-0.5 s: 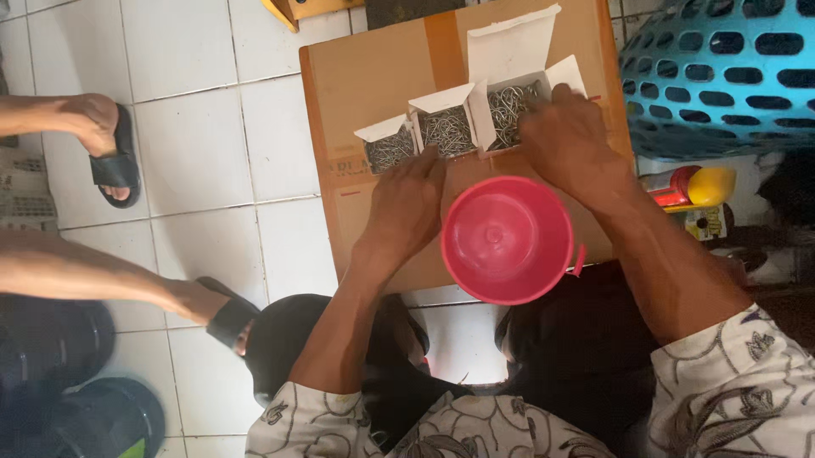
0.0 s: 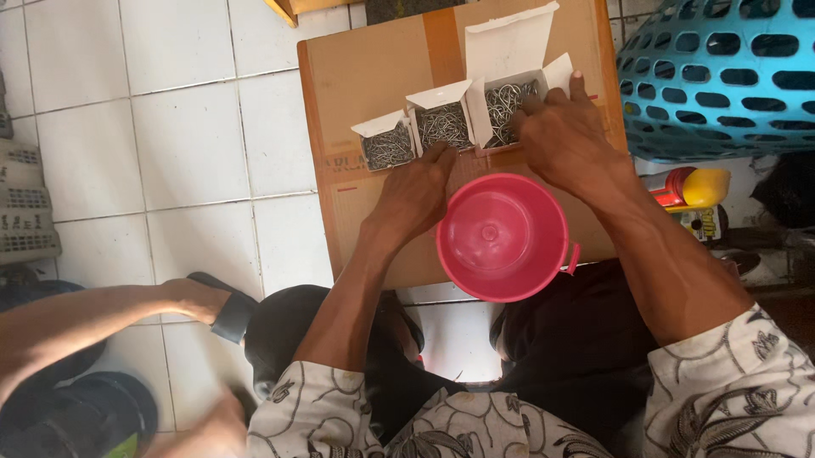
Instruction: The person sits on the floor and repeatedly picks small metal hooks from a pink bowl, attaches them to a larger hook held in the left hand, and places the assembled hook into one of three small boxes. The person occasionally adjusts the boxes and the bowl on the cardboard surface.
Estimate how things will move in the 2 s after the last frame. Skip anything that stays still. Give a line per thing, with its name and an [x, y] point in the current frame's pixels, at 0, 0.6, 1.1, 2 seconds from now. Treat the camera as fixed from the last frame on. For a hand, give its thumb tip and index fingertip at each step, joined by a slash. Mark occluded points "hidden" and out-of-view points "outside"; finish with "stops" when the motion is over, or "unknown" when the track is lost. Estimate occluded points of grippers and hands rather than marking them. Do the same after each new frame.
left hand: [432, 186]/[451, 166] [444, 175]/[469, 153] [442, 171]/[466, 161] [443, 179]/[463, 168]
right hand: [538, 134]/[525, 128] [525, 141]/[512, 143] [529, 138]/[510, 139] [525, 125]/[512, 125]

